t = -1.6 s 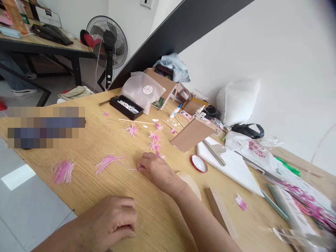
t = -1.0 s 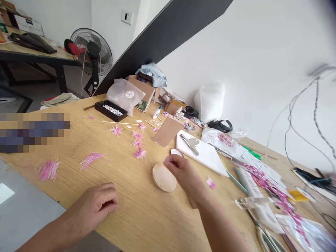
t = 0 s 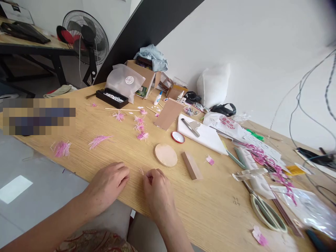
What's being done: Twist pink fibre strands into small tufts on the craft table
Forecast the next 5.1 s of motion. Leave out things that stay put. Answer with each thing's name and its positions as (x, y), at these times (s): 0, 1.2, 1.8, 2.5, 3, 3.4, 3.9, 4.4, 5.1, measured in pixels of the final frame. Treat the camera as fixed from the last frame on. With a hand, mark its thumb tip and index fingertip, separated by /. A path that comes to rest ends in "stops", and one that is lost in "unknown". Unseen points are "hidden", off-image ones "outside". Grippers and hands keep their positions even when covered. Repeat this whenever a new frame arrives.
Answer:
thin pink fibre strands: (142, 172) (143, 181) (143, 181) (144, 178) (143, 179) (144, 180) (139, 181) (135, 183) hidden
right hand: (151, 177)/(144, 183) (159, 182)/(152, 185) (159, 180)/(153, 187) (151, 182)/(148, 187) (149, 181)/(148, 188) (148, 186)/(147, 191) (149, 184)/(146, 189) (146, 182)/(142, 188) (184, 167)/(183, 174)

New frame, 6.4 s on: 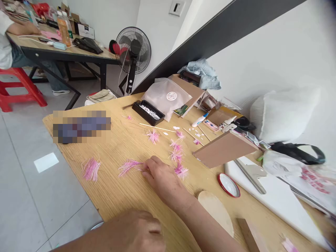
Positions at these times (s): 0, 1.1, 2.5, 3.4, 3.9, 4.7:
thin pink fibre strands: hidden (156, 193) (157, 193) (165, 196) stops
left hand: outside (156, 247)/outside stops
right hand: (147, 171)/(145, 172) (170, 196)/(167, 202) (168, 189)/(154, 193) (179, 193)/(162, 199) (180, 203)/(178, 208) (178, 193)/(174, 198)

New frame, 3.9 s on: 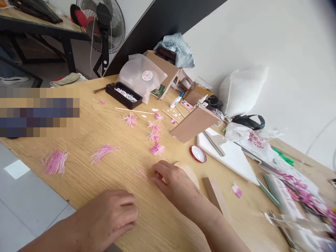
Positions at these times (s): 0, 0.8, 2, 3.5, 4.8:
left hand: (132, 220)/(126, 234) (134, 219)/(127, 231) (132, 220)/(126, 232) (133, 219)/(127, 233) (139, 226)/(123, 230)
right hand: (156, 177)/(154, 181) (153, 169)/(150, 174) (145, 171)/(143, 177) (158, 174)/(149, 178) (131, 153)/(124, 156)

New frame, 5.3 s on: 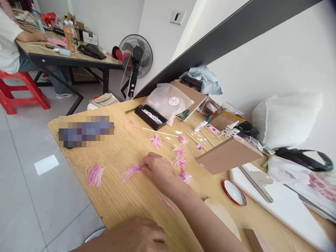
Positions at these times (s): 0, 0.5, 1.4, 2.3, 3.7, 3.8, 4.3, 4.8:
wisp of pink fibre strands: hidden (142, 166) (154, 169) (160, 172) (164, 193) (165, 194) (169, 193) (169, 193)
right hand: (147, 167)/(144, 174) (153, 167)/(151, 172) (167, 168)/(162, 172) (176, 175)/(173, 180) (178, 201)/(176, 210) (179, 201)/(177, 209) (176, 176)/(170, 180) (183, 184)/(177, 188)

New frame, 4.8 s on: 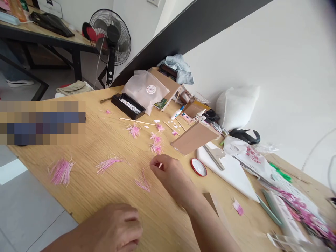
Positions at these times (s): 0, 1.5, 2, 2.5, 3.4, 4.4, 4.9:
right hand: (157, 167)/(152, 171) (158, 168)/(158, 173) (161, 176)/(160, 180) (157, 166)/(155, 172) (152, 167)/(149, 173) (149, 175)/(149, 180) (148, 176)/(147, 182)

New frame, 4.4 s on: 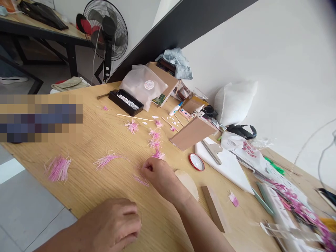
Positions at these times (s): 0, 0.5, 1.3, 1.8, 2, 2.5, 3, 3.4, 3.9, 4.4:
wisp of pink fibre strands: (139, 170) (137, 169) (141, 173) (143, 176) (143, 176) (143, 176) hidden hidden hidden hidden
left hand: (134, 230)/(130, 242) (133, 228)/(132, 243) (136, 228)/(129, 242) (135, 230)/(128, 241) (132, 223)/(130, 237) (143, 216)/(142, 234) (216, 228)/(230, 251) (265, 222)/(262, 236) unknown
right hand: (147, 170)/(148, 175) (147, 172)/(146, 177) (151, 176)/(151, 182) (154, 177)/(149, 180) (160, 185)/(156, 189) outside outside outside outside unknown

